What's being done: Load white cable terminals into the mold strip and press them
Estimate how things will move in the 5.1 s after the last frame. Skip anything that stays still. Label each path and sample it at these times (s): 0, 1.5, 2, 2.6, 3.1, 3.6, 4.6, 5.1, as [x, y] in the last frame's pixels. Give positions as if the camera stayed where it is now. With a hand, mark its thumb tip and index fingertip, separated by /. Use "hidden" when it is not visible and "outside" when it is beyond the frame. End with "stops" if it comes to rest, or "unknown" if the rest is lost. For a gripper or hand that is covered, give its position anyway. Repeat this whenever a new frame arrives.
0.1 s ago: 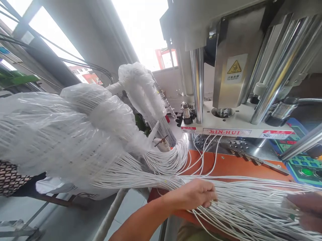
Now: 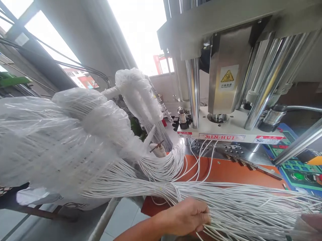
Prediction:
small bunch of white cables: [207, 220] [254, 213] [255, 211] [249, 200] [241, 207] [235, 214] [208, 197] [196, 189]
left hand: [214, 215]/[204, 220] [278, 218]/[274, 229] [277, 215]/[267, 225] [266, 205]/[255, 211] [253, 215]/[250, 227] [242, 223]/[239, 235] unknown

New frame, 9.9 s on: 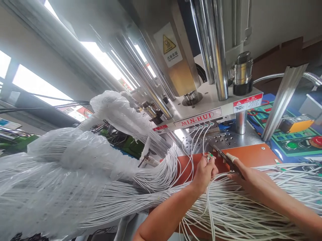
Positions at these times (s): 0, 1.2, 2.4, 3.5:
small bunch of white cables: [208, 171] [215, 176] [208, 171] [209, 168]
left hand: [215, 156]/[216, 158] [228, 166]/[224, 170] [222, 160]/[220, 162] [213, 153]/[216, 155]
right hand: [231, 172]/[228, 157] [231, 170]/[229, 159] [230, 171]/[232, 165] [230, 171]/[230, 162]

